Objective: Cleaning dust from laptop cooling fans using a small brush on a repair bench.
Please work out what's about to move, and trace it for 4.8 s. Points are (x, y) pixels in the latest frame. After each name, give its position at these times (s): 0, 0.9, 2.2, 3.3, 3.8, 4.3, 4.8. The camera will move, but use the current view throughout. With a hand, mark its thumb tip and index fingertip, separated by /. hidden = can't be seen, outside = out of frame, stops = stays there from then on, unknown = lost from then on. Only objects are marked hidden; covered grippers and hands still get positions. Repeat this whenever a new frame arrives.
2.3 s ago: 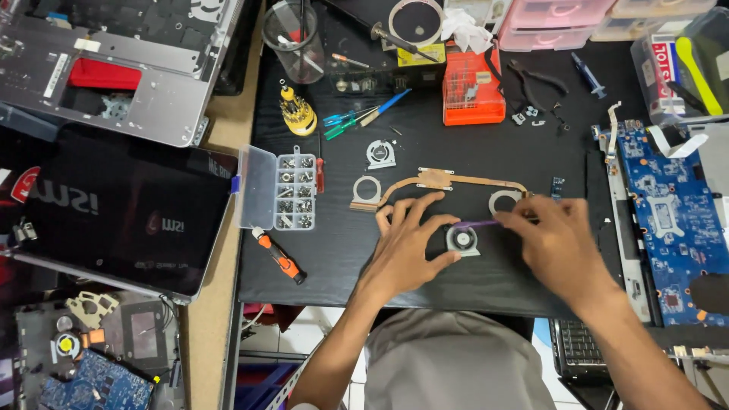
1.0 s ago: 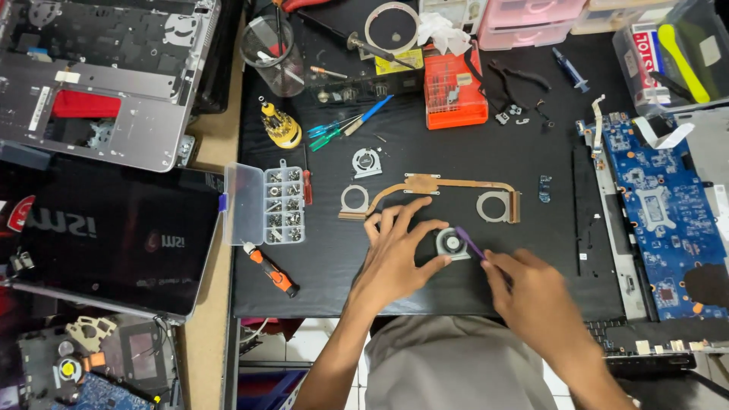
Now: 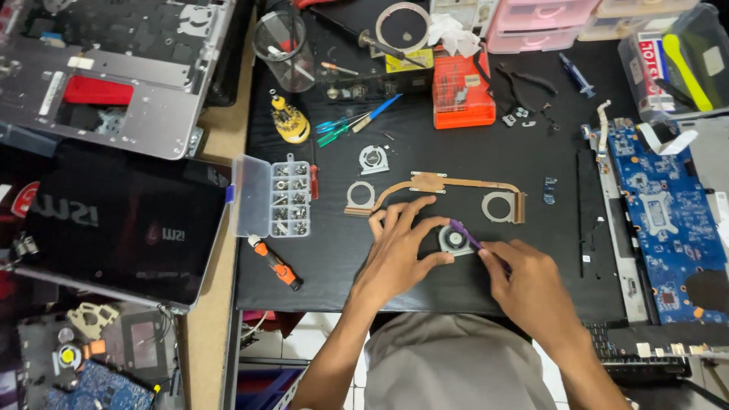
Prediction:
purple toothbrush: (473, 240) (475, 245) (467, 220) (477, 231) (475, 237) (474, 236) (480, 229)
right hand: (484, 256)/(477, 248) (512, 244)/(485, 240) (479, 217)/(481, 217) (498, 239)/(490, 231) (489, 245)/(485, 240) (490, 243)/(488, 244) (500, 237)/(494, 234)

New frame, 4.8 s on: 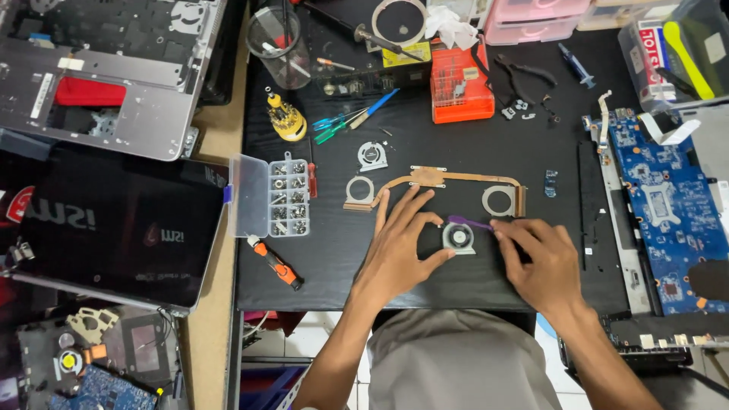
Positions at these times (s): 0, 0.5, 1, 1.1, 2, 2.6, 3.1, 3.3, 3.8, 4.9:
purple toothbrush: (481, 224) (472, 230) (492, 231) (480, 226) (506, 253) (495, 250) (520, 245) (512, 246) (512, 244) (511, 250)
right hand: (501, 233)/(494, 230) (492, 236)/(489, 239) (512, 239)/(506, 235) (500, 235)/(494, 230) (531, 265)/(524, 252) (519, 262)/(511, 247) (544, 252)/(535, 244) (536, 251)/(528, 242) (536, 249)/(529, 239) (535, 252)/(527, 246)

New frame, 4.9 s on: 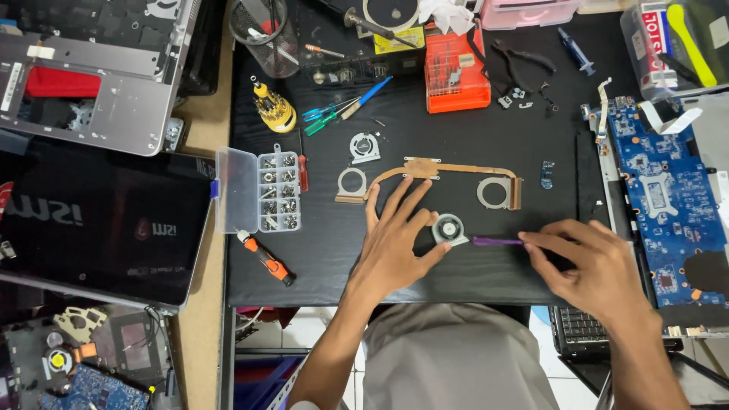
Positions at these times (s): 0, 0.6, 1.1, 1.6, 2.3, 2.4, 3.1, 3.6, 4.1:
purple toothbrush: (507, 241) (506, 236) (512, 233) (502, 227) (471, 236) (470, 222) (472, 228) (488, 214) (494, 223)
left hand: (449, 243)/(433, 230) (449, 242)/(432, 229) (449, 243)/(433, 230) (450, 245)/(432, 228) (453, 249)/(436, 223) stops
right hand: (531, 243)/(523, 238) (529, 238)/(523, 230) (530, 238)/(524, 228) (520, 232)/(515, 220) (486, 236)/(477, 232) (489, 226)/(480, 217) (486, 232)/(480, 226) (508, 219)/(503, 210) (512, 226)/(512, 220)

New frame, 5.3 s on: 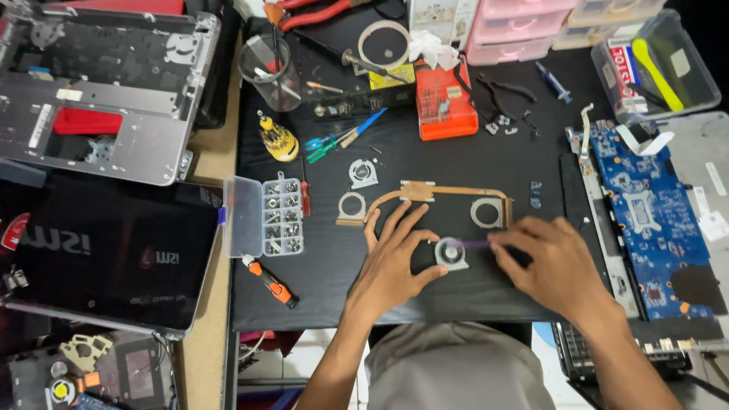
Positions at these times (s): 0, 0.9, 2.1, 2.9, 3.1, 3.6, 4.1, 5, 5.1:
purple toothbrush: (478, 244) (469, 239) (489, 264) (457, 274) (447, 270) (450, 259) (480, 263) (477, 282) (472, 296)
right hand: (497, 246)/(492, 238) (486, 243)/(483, 241) (509, 268)/(506, 261) (467, 292)/(471, 295) (454, 290)/(468, 311) (458, 275)/(465, 293) (488, 282)/(497, 300) (481, 300)/(490, 318) (482, 314)/(490, 330)

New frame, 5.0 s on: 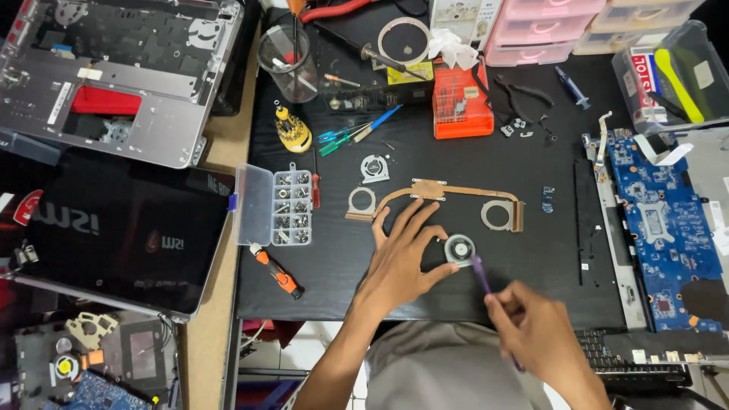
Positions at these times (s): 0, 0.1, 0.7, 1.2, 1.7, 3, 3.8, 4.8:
purple toothbrush: (484, 284) (478, 297) (503, 251) (474, 262) (493, 244) (490, 254) (469, 262) (471, 262)
left hand: (458, 266)/(444, 242) (458, 265)/(443, 242) (458, 269)/(450, 246) (452, 267)/(452, 239) (463, 279)/(462, 234) (460, 270)/(454, 234) stops
right hand: (488, 301)/(495, 320) (487, 316)/(495, 332) (482, 266)/(484, 269) (452, 272)/(459, 279) (465, 254)/(466, 253) (511, 247)/(502, 256) (485, 259)/(478, 260) (487, 258)/(485, 266)

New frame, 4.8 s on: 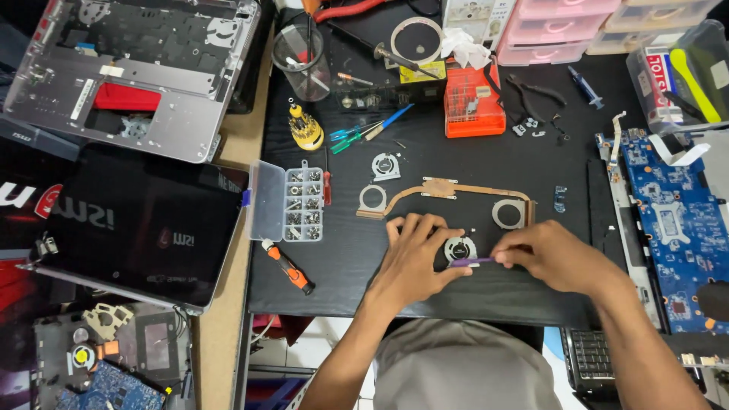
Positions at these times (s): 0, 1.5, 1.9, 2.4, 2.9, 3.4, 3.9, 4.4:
purple toothbrush: (481, 261) (479, 274) (465, 276) (474, 276) (469, 285) (462, 281) (469, 293) (461, 285)
left hand: (471, 272)/(462, 233) (451, 256)/(454, 239) stops
right hand: (497, 257)/(495, 265) (492, 269)/(493, 273) (480, 277)/(478, 273) (493, 285)/(487, 274) (488, 291)/(482, 285) (476, 290)/(476, 286) (486, 310)/(485, 305) (474, 300)/(475, 291)

